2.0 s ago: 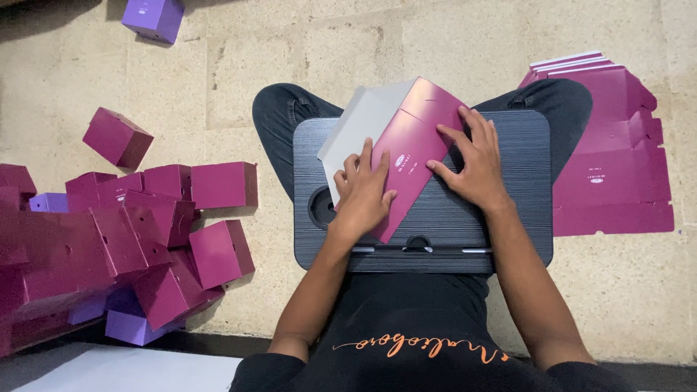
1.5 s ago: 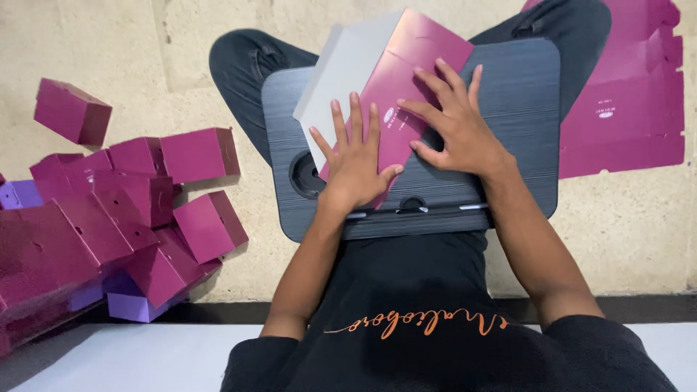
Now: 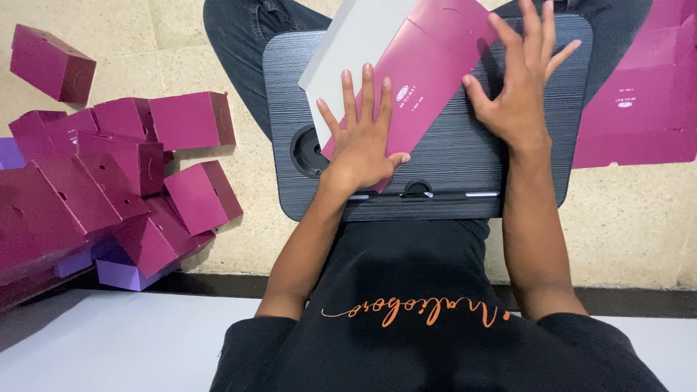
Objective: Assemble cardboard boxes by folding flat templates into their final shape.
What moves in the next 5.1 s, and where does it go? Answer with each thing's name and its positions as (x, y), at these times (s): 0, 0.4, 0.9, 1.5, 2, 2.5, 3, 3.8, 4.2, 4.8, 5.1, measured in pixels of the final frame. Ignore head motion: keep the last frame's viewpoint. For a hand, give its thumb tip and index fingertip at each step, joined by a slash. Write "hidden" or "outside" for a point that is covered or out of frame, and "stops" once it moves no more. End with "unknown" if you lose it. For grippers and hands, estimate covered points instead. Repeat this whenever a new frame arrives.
magenta cardboard box template with grey inside: (397, 76) (398, 76) (394, 81) (393, 84) (395, 82) (398, 79) (399, 81) (404, 87) (406, 85) (416, 82) (425, 83)
left hand: (410, 158)/(386, 78) (412, 157)/(386, 78) (414, 142)/(387, 78) (416, 152)/(388, 79) (418, 157)/(392, 78) (416, 161)/(398, 85) (418, 160)/(399, 83) (418, 163)/(404, 86) (419, 158)/(406, 84) (422, 143)/(418, 74) (426, 112)/(428, 33)
right hand: (460, 76)/(489, 16) (475, 63)/(507, 5) (440, 92)/(462, 22) (396, 138)/(426, 72) (433, 101)/(490, 29) (465, 68)/(507, 13) (470, 61)/(505, 16) (429, 114)/(463, 51) (457, 85)/(505, 31) (409, 174)/(413, 172) (408, 172)/(403, 173)

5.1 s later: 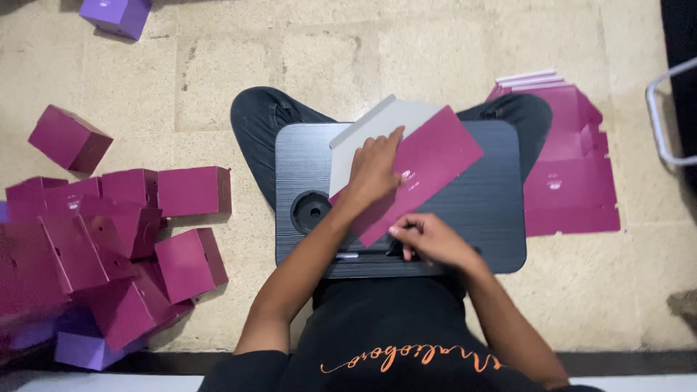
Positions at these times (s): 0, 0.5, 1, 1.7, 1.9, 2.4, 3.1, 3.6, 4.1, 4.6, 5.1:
magenta cardboard box template with grey inside: (403, 163) (418, 181) (405, 178) (387, 177) (380, 179) (377, 179) (400, 180) (400, 160) stops
left hand: (405, 185)/(403, 130) (392, 197)/(400, 208) (342, 193)/(354, 204) (341, 180)/(352, 186) (340, 191)/(351, 183) (381, 204)/(352, 157) (390, 218)/(394, 170) (423, 212)/(412, 155) (426, 218)/(421, 158) (424, 221)/(421, 159) (420, 221)/(420, 160)
right hand: (394, 232)/(389, 234) (431, 200)/(414, 195) (517, 187)/(484, 148) (469, 206)/(471, 168) (434, 210)/(434, 180) (403, 215)/(404, 192) (430, 230)/(432, 193) (421, 216)/(428, 185) (424, 214)/(437, 176) (428, 206)/(444, 169) (442, 178)/(453, 147)

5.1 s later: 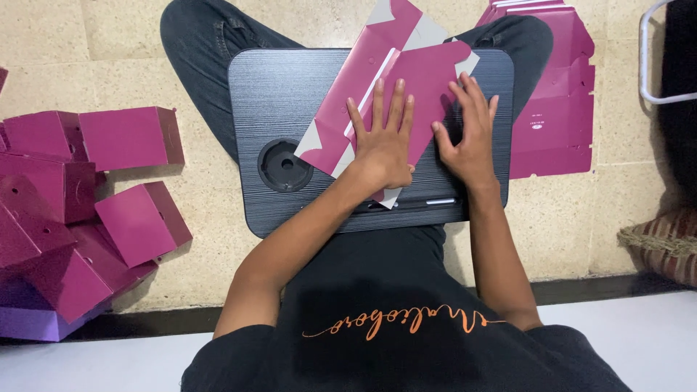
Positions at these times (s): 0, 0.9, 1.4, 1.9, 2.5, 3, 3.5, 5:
magenta cardboard box template with grey inside: (388, 100) (387, 100) (387, 100) (386, 103) (386, 104) (384, 106) (385, 110) (385, 134)
left hand: (405, 172)/(408, 99) (410, 166)/(410, 94) (413, 167)/(410, 96) (410, 170)/(410, 98) (415, 169)/(412, 101) (414, 169)/(411, 101) (416, 172)/(406, 93) (400, 186)/(409, 46)
right hand: (432, 122)/(448, 84) (445, 110)/(459, 67) (412, 156)/(427, 115) (444, 82)/(461, 49) (419, 132)/(434, 98) (442, 79)/(466, 47) (423, 122)/(435, 89) (422, 214)/(484, 78)

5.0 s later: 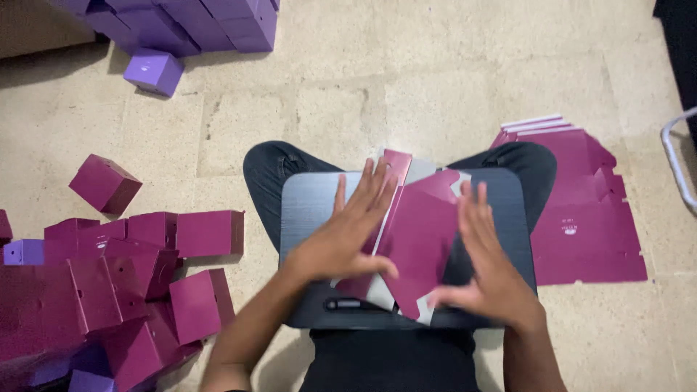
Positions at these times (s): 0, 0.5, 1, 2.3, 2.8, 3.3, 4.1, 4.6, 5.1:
magenta cardboard box template with grey inside: (401, 234) (400, 231) (400, 231) (415, 227) (416, 229) (415, 151) (432, 188) (425, 185) (445, 187)

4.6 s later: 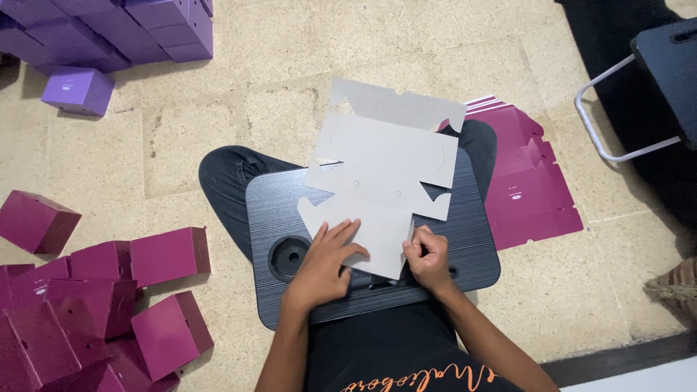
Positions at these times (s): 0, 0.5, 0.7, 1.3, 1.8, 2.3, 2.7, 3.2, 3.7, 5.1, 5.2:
magenta cardboard box template with grey inside: (383, 176) (401, 176) (403, 174) (397, 167) (399, 162) (394, 158) (395, 159) (393, 158) (385, 156) (401, 162) (403, 160)
left hand: (348, 271)/(368, 258) (388, 270)/(393, 216) (390, 262)/(393, 211) (390, 248)/(390, 214) (396, 259)/(393, 210) (401, 252)/(392, 205) (400, 253)/(391, 206) (400, 255)/(390, 207) (405, 248)/(388, 204) (404, 233)/(395, 215) (405, 227)/(398, 209)
right hand: (405, 240)/(422, 257) (390, 244)/(405, 262) (388, 238)/(403, 257) (391, 238)/(408, 253) (395, 242)/(410, 245) (398, 232)/(408, 234) (403, 215)/(415, 219) (408, 206)/(421, 209) (418, 199)/(430, 196) (464, 214)/(472, 193) (458, 213)/(463, 193)

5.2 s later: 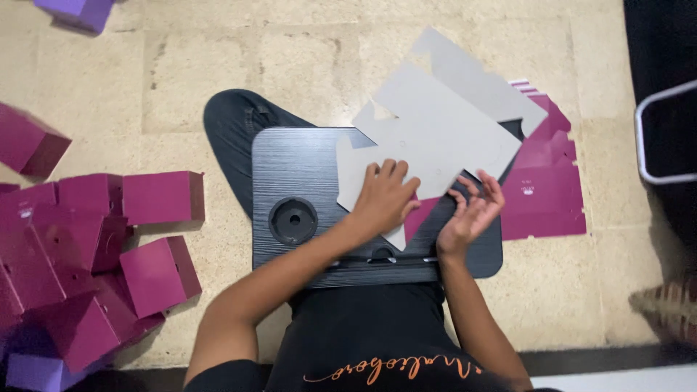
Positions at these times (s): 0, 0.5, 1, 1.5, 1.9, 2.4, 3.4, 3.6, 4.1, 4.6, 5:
magenta cardboard box template with grey inside: (431, 133) (436, 135) (424, 135) (409, 132) (402, 134) (403, 137) (406, 136) (404, 137) (410, 137) stops
left hand: (419, 205)/(415, 185) (412, 200)/(442, 160) (415, 198)/(429, 168) (402, 234)/(418, 161) (402, 233)/(414, 164) (400, 237)/(412, 165) (398, 238)/(411, 167) (398, 238)/(411, 167) (389, 240)/(410, 171) (380, 242)/(410, 176) (370, 241)/(408, 180)
right hand: (484, 201)/(492, 180) (458, 183)/(440, 179) (442, 191)/(452, 177) (405, 219)/(432, 165) (394, 221)/(422, 164) (402, 207)/(428, 163) (419, 189)/(427, 164) (419, 188)/(425, 168) (423, 185)/(437, 169) (428, 182)/(444, 170) (432, 182)/(444, 170)

